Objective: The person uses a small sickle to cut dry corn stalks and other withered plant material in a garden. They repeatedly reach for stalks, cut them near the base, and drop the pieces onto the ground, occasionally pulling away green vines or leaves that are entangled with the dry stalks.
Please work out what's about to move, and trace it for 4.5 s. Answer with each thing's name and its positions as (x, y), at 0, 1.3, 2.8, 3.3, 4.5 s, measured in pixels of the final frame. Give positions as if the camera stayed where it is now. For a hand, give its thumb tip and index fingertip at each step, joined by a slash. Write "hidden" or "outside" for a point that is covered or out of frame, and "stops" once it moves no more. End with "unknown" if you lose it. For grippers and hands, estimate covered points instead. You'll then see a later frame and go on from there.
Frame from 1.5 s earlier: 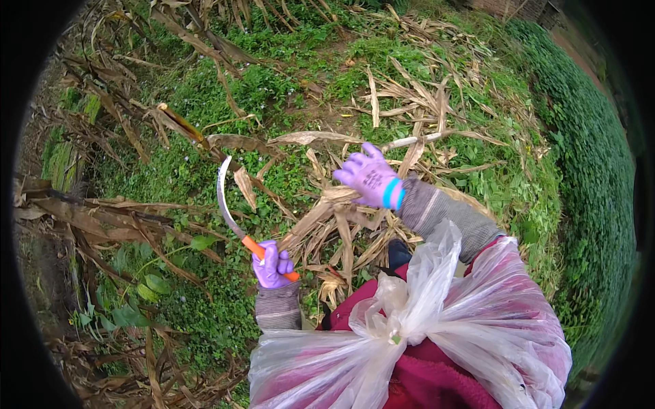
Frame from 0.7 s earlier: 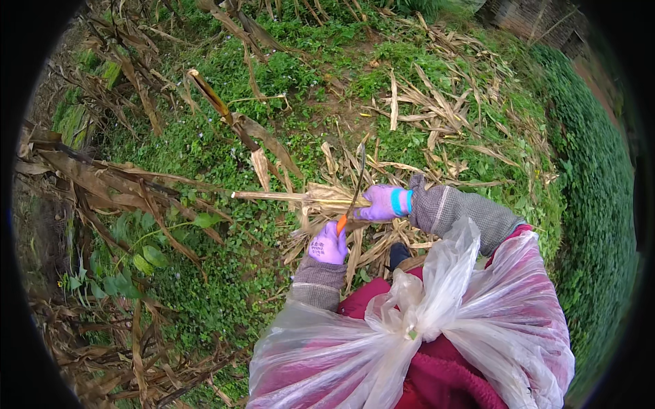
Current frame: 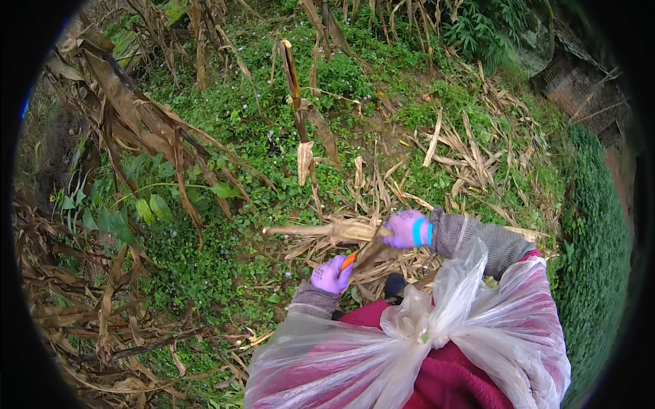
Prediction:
sickle with orange handle: (361, 253) (294, 255) (299, 299) (311, 280) (327, 207)
thick yellow-brown corn stalk: (296, 100) (296, 100) (296, 100) (288, 168) (358, 160)
long dry corn leaf: (323, 133) (323, 133) (440, 130) hidden hidden
left hand: (350, 269)/(347, 262) (305, 265)/(299, 266) (310, 309)/(310, 311) (318, 294)/(316, 293) (332, 209)/(331, 216)
right hand: (384, 243)/(390, 239) (355, 183)/(350, 161) (403, 208)/(411, 201) (299, 166)/(299, 154) (373, 162)/(375, 154)

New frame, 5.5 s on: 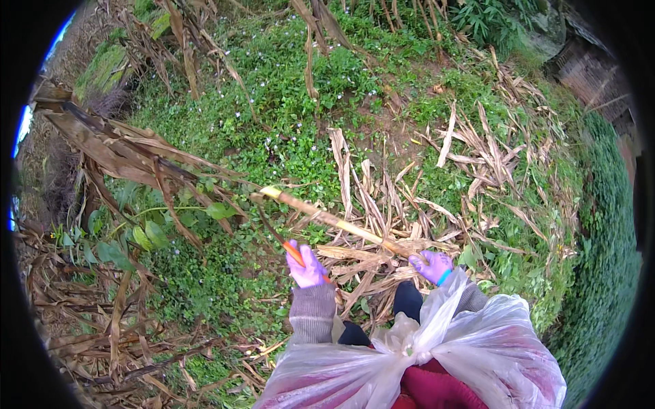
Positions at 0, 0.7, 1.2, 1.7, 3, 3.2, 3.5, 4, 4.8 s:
sickle with orange handle: (281, 240) (288, 212) (309, 281) (319, 247) (314, 244) (320, 261) (335, 253) (312, 279) (341, 290)
thick yellow-brown corn stalk: (343, 225) (331, 201) (423, 188) (456, 217) (356, 145) (348, 167) (315, 206) (355, 259) (360, 220)
left hand: (301, 247)/(293, 242) (307, 238)/(313, 220) (310, 285)/(306, 289) (323, 270)/(330, 262) (334, 259)/(333, 256) (324, 271)/(320, 260) (324, 266)/(324, 256) (305, 268)/(307, 264) (333, 305)/(333, 295)
right hand: (411, 260)/(421, 262) (340, 252)/(337, 220) (413, 225)/(413, 208) (465, 227)/(453, 233) (360, 242)/(361, 235) (369, 241)/(374, 238) (356, 281)/(365, 283) (401, 316)/(400, 318) (422, 278)/(431, 267)

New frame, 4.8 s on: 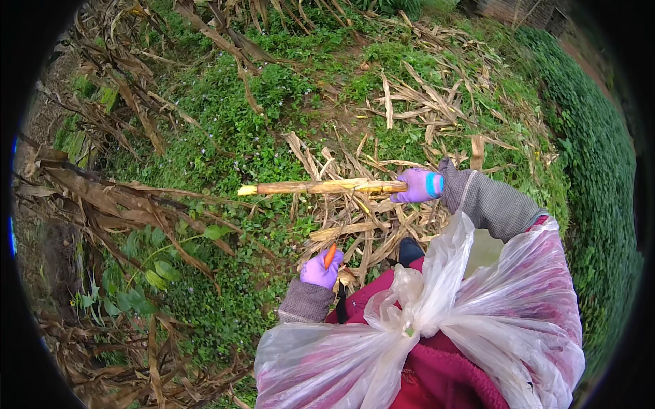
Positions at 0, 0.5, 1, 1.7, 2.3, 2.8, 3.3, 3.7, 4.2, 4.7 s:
sickle with orange handle: (336, 241) (329, 227) (327, 222) (336, 239) (288, 224) (276, 237) (269, 232) (272, 247) (268, 231) (283, 192)
thick yellow-brown corn stalk: (333, 186) (337, 172) (347, 175) (327, 170) (356, 201) (342, 221) (273, 208) (269, 223) (285, 202) (297, 229)
left hand: (334, 257)/(332, 249) (317, 243)/(318, 232) (313, 236)/(315, 225) (345, 257)/(348, 253) (295, 235)/(293, 233) (294, 240)/(306, 246) (274, 228)/(292, 219) (277, 235)/(293, 234) (275, 236)/(270, 231) (287, 225)/(278, 216)
right hand: (395, 198)/(401, 190) (396, 197)/(404, 207) (397, 193)/(410, 214) (390, 190)/(400, 193) (379, 199)/(391, 182) (363, 210)/(373, 204) (282, 211)/(282, 210) (278, 226)/(287, 231) (302, 209)/(306, 215) (304, 222)/(319, 240)

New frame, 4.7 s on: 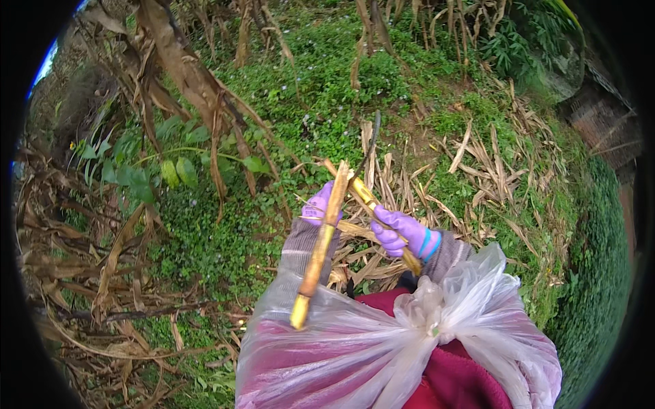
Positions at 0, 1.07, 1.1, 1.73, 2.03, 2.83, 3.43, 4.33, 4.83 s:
sickle with orange handle: (359, 170) (262, 228) (259, 224) (283, 192) (291, 201) (287, 238) (374, 164) (420, 141) (325, 229)
leafy green plant with long stem: (169, 154) (169, 154) (169, 154) (169, 154) (169, 154) (271, 174) (442, 160) (484, 160) (540, 130)
left hand: (344, 200)/(340, 187) (268, 235)/(270, 236) (265, 232)/(267, 233) (286, 198)/(290, 197) (298, 206)/(298, 207) (298, 249)/(292, 246) (377, 186)/(367, 176) (431, 177)/(428, 163) (328, 236)/(321, 242)
right hand: (380, 209)/(382, 232) (395, 213)/(397, 206) (390, 213)/(391, 206) (307, 188)/(305, 185) (285, 181)/(279, 183) (328, 201)/(332, 204) (592, 149)/(562, 122) (467, 172)/(449, 165) (564, 120)/(541, 118)

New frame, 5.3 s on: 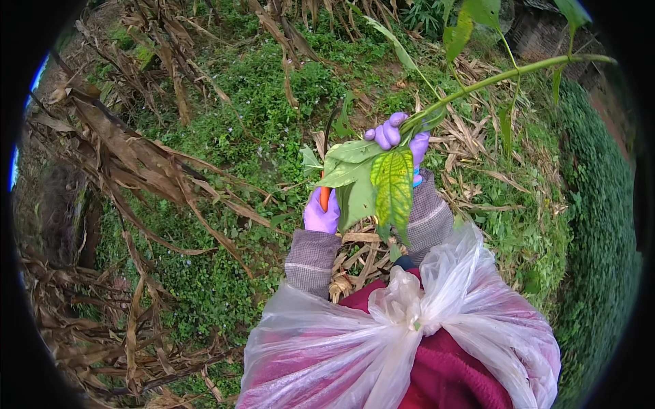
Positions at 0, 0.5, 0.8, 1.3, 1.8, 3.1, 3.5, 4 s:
sickle with orange handle: (326, 179) (307, 206) (303, 198) (318, 260) (340, 192) (297, 211) (337, 193) (312, 198)
leafy green plant with long stem: (414, 121) (429, 170) (437, 176) (450, 179) (447, 176) (458, 174) (442, 168) (432, 165)
left hand: (335, 192)/(328, 184) (314, 222)/(308, 221) (311, 219)/(303, 219) (323, 256)/(316, 256) (353, 213)/(333, 199) (312, 236)/(303, 232) (345, 212)/(334, 207) (324, 215)/(322, 222)
right hand: (426, 116)/(399, 120) (469, 140)/(451, 121) (480, 150)/(457, 150) (491, 161)/(475, 166) (451, 158)/(436, 158) (462, 152)/(438, 158) (426, 149)/(408, 157) (416, 149)/(409, 143)

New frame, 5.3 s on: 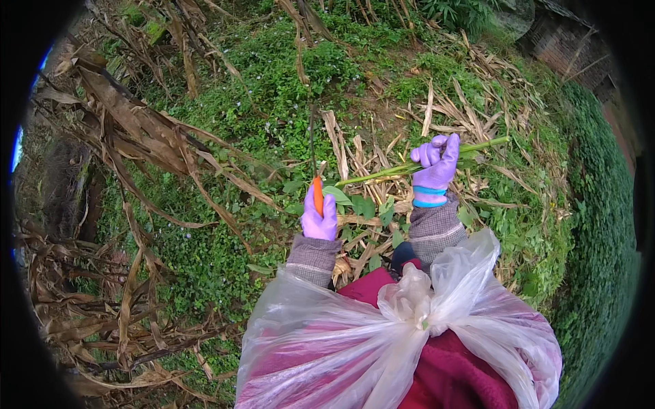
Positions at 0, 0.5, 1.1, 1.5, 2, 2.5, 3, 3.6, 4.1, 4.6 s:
sickle with orange handle: (316, 177) (310, 176) (310, 240) (287, 226) (200, 234) (85, 322) (75, 221) (85, 157) (158, 260) (163, 171)
leafy green plant with long stem: (425, 163) (400, 171) (426, 148) (381, 149) hidden hidden hidden hidden hidden hidden
torn dry corn leaf: hidden hidden hidden hidden hidden hidden hidden (129, 125) (209, 108) hidden
left hand: (329, 199)/(314, 187) (316, 194)/(307, 190) (317, 250)/(312, 255) (299, 238)/(298, 241) (217, 238)/(221, 241) (77, 366)/(77, 373) unknown
right hand: (459, 138)/(437, 144) (445, 133)/(425, 150) (467, 121)/(450, 142) (346, 162)/(349, 143) (308, 190)/(310, 164) (253, 204)/(250, 188) (224, 145)/(224, 139) (120, 140)/(125, 142) (211, 114)/(215, 113) (192, 164)/(206, 149)

